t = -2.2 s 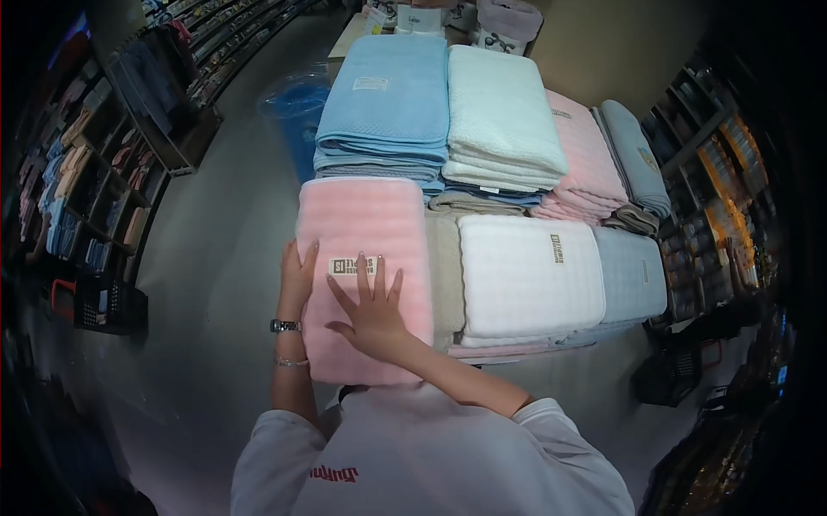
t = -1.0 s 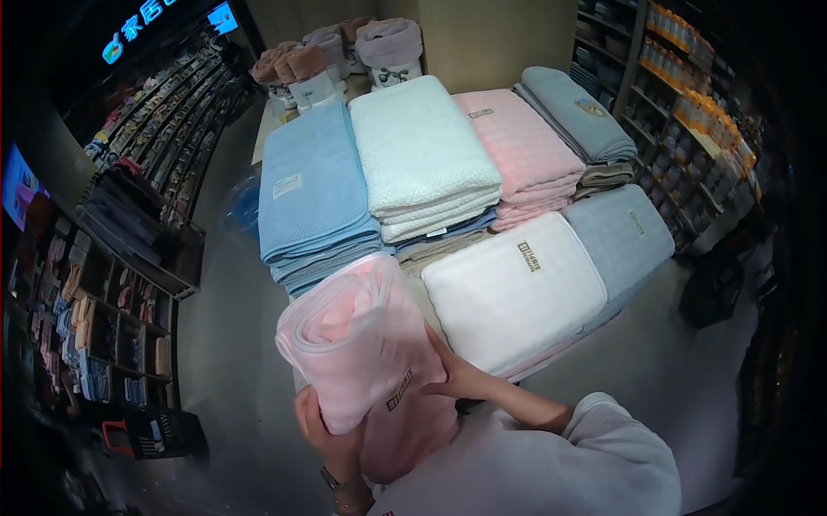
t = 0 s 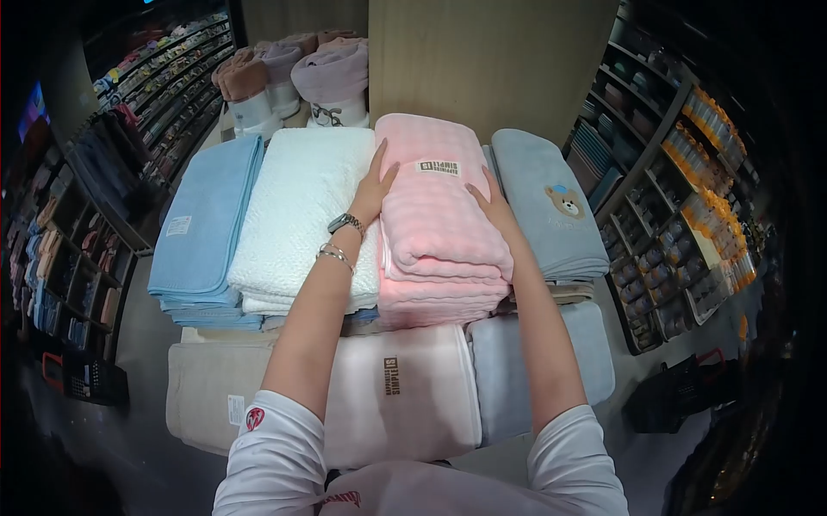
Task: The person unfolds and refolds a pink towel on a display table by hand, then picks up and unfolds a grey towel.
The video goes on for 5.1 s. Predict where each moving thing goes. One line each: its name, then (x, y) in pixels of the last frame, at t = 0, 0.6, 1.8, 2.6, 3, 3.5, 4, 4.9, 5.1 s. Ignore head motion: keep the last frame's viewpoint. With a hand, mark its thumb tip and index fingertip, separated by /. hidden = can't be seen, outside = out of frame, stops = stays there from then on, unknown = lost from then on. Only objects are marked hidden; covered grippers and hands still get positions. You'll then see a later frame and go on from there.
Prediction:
left hand: (398, 166)/(384, 140) (380, 160)/(375, 140) (386, 351)/(405, 326) (332, 402)/(331, 377) (420, 437)/(422, 405) (421, 378)/(416, 355) stops
right hand: (465, 187)/(483, 165) (380, 240)/(382, 202) (399, 399)/(399, 369) (391, 418)/(399, 392) (483, 450)/(484, 431) (552, 368)/(561, 344) stops

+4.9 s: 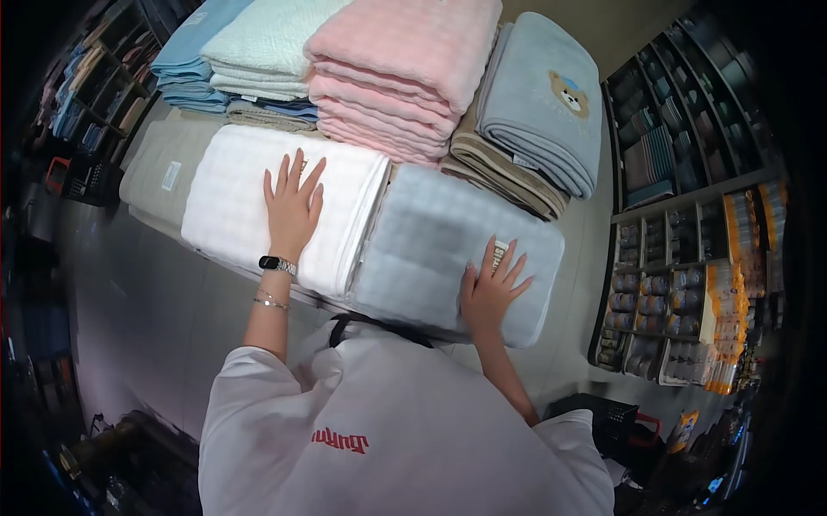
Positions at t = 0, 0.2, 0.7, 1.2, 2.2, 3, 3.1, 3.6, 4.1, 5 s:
grey towel: (455, 252) (455, 252) (455, 252) (455, 252) (455, 252) (455, 252) (455, 252) (471, 261) (475, 261) (464, 257)
left hand: (319, 188)/(325, 161) (319, 187)/(326, 159) (317, 183)/(325, 158) (318, 187)/(323, 160) (322, 179)/(328, 154) (352, 215)/(357, 186) (382, 255)/(396, 226) (376, 253)/(394, 217) (396, 254)/(401, 224) (396, 266)/(394, 232)
right hand: (472, 267)/(493, 241) (471, 268)/(494, 242) (470, 266)/(493, 240) (470, 265)/(494, 239) (476, 265)/(493, 243) (408, 306)/(431, 265) (392, 312)/(411, 268) (513, 295)/(510, 281) (523, 296)/(514, 281) (407, 312)/(420, 268)

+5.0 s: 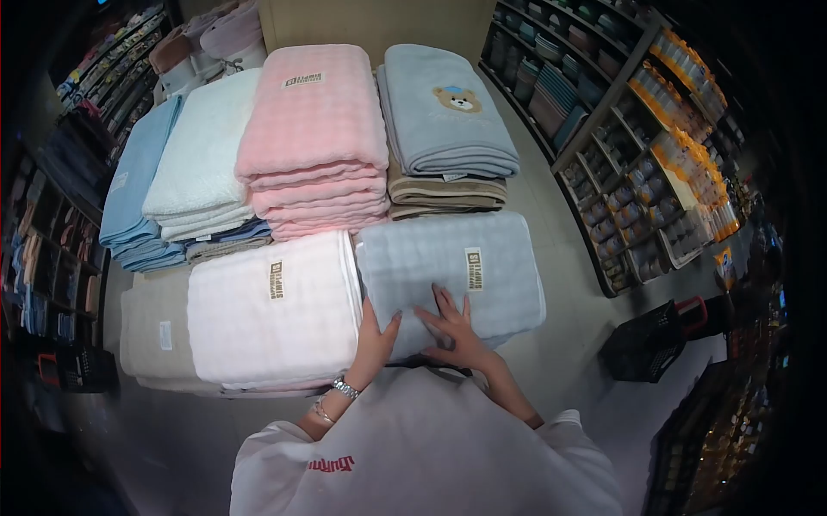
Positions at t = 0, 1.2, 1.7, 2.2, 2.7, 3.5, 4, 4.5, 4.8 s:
grey towel: (450, 277) (539, 290) (465, 301) (474, 299) (463, 299) (335, 315) (359, 312) (379, 308) (380, 308)
left hand: (401, 316)/(383, 291) (419, 264)/(432, 262) (386, 252)/(414, 251) (443, 276)/(423, 241) (448, 306)/(440, 275) (228, 308)/(229, 297) (223, 316)/(227, 302) (226, 339)/(219, 329) (250, 387)/(240, 384)
right hand: (431, 348)/(421, 306) (620, 352)/(649, 344) (489, 387)/(489, 387) (512, 335)/(536, 316) (493, 343)/(508, 325) (354, 345)/(354, 305) (508, 292)/(505, 260) (540, 329)/(548, 324) (534, 333)/(542, 331)

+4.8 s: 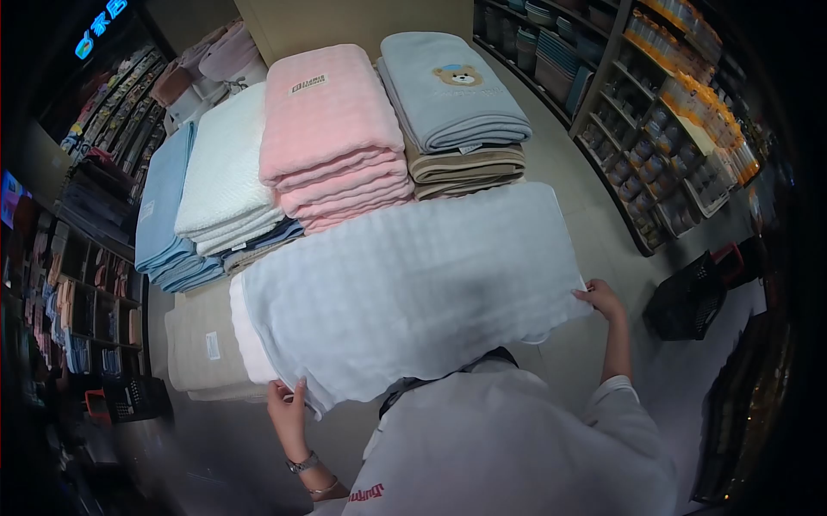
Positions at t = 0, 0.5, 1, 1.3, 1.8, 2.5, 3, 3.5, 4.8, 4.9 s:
grey towel: (420, 289) (411, 299) (389, 240) (398, 237) (400, 241) (334, 198) (374, 163) (370, 186) stops
left hand: (300, 381)/(291, 381) (235, 385)/(253, 376) (219, 238)/(215, 223) (282, 372)/(275, 366) (271, 385)/(272, 390) (74, 244)/(80, 202) (254, 139)/(247, 122) (253, 140)/(247, 123) (222, 138)/(221, 131) (196, 159)/(193, 153)
right hand: (574, 295)/(583, 292) (621, 226)/(611, 218) (565, 126)/(552, 123) (569, 266)/(573, 262) (593, 257)/(591, 264) (648, 12)/outside (446, 69)/(452, 55) (454, 71)/(455, 56) (461, 69)/(467, 56) (464, 56)/(462, 40)

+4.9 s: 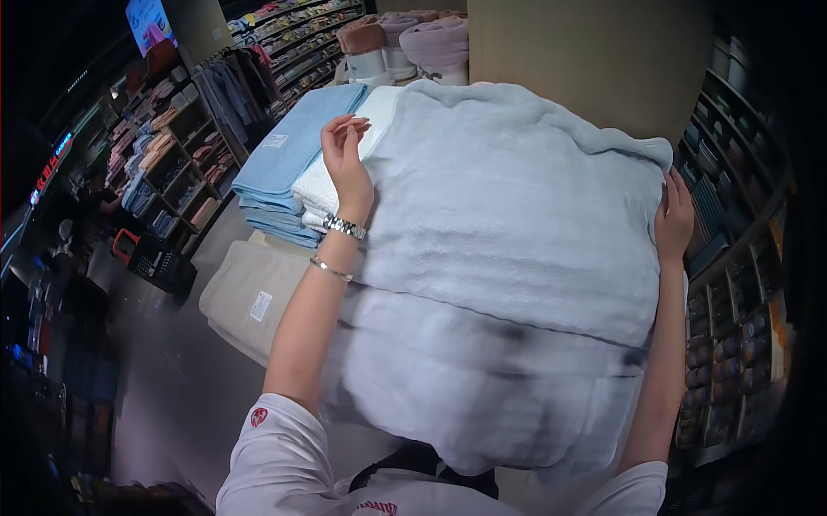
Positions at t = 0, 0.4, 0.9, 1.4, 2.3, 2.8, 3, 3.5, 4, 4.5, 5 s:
grey towel: (498, 277) (489, 279) (489, 284) (484, 287) (506, 283) (503, 305) (509, 293) (500, 287) (503, 292) (499, 303) (530, 329)
left hand: (357, 135)/(358, 126) (307, 383)/(306, 373) (346, 310)/(333, 299) (324, 339)/(319, 315) (357, 493)/(373, 488) (324, 380)/(343, 363) (380, 355)/(387, 332) (314, 352)/(308, 329) (335, 322)/(338, 307) (352, 445)/(360, 431) (322, 456)/(360, 435)
right hand: (662, 198)/(668, 181) (571, 428)/(580, 416) (537, 364)/(549, 340) (529, 369)/(546, 348) (530, 378)/(543, 359) (570, 466)/(596, 454) (535, 407)/(543, 397) (534, 443)/(548, 424) (519, 407)/(531, 392) (592, 425)/(610, 420) outside/(641, 497)

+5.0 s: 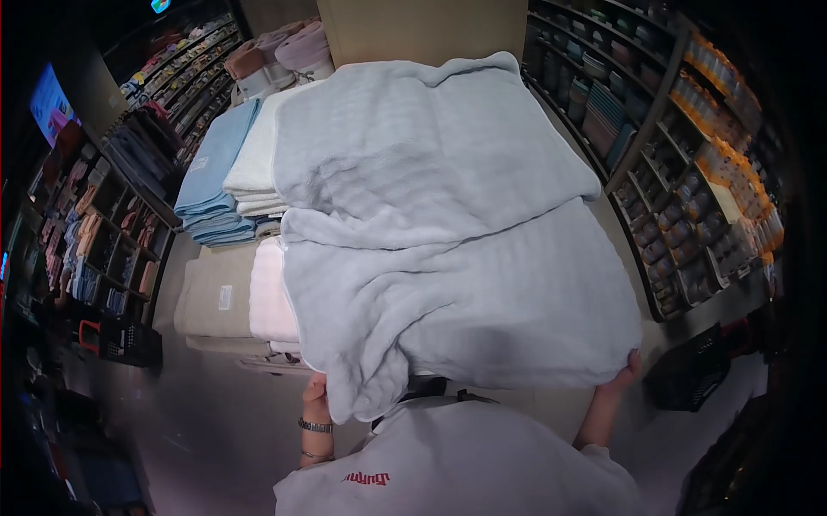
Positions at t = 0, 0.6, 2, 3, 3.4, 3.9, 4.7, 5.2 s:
grey towel: (446, 232) (471, 320) (437, 282) (436, 287) (443, 279) (460, 313) (454, 328) (422, 232)
left hand: (311, 383)/(337, 358) (278, 483)/(297, 433) (405, 466)/(400, 461) (376, 475)/(390, 469) (396, 481)/(393, 467) (308, 462)/(310, 445) (253, 448)/(240, 434) (238, 354)/(218, 347)
right hand: (635, 351)/(621, 324) (621, 425)/(611, 390) (525, 447)/(529, 437) (546, 434)/(545, 438) (531, 445)/(534, 433) (612, 375)/(611, 364) (718, 379)/(736, 398) (678, 292)/(703, 306)

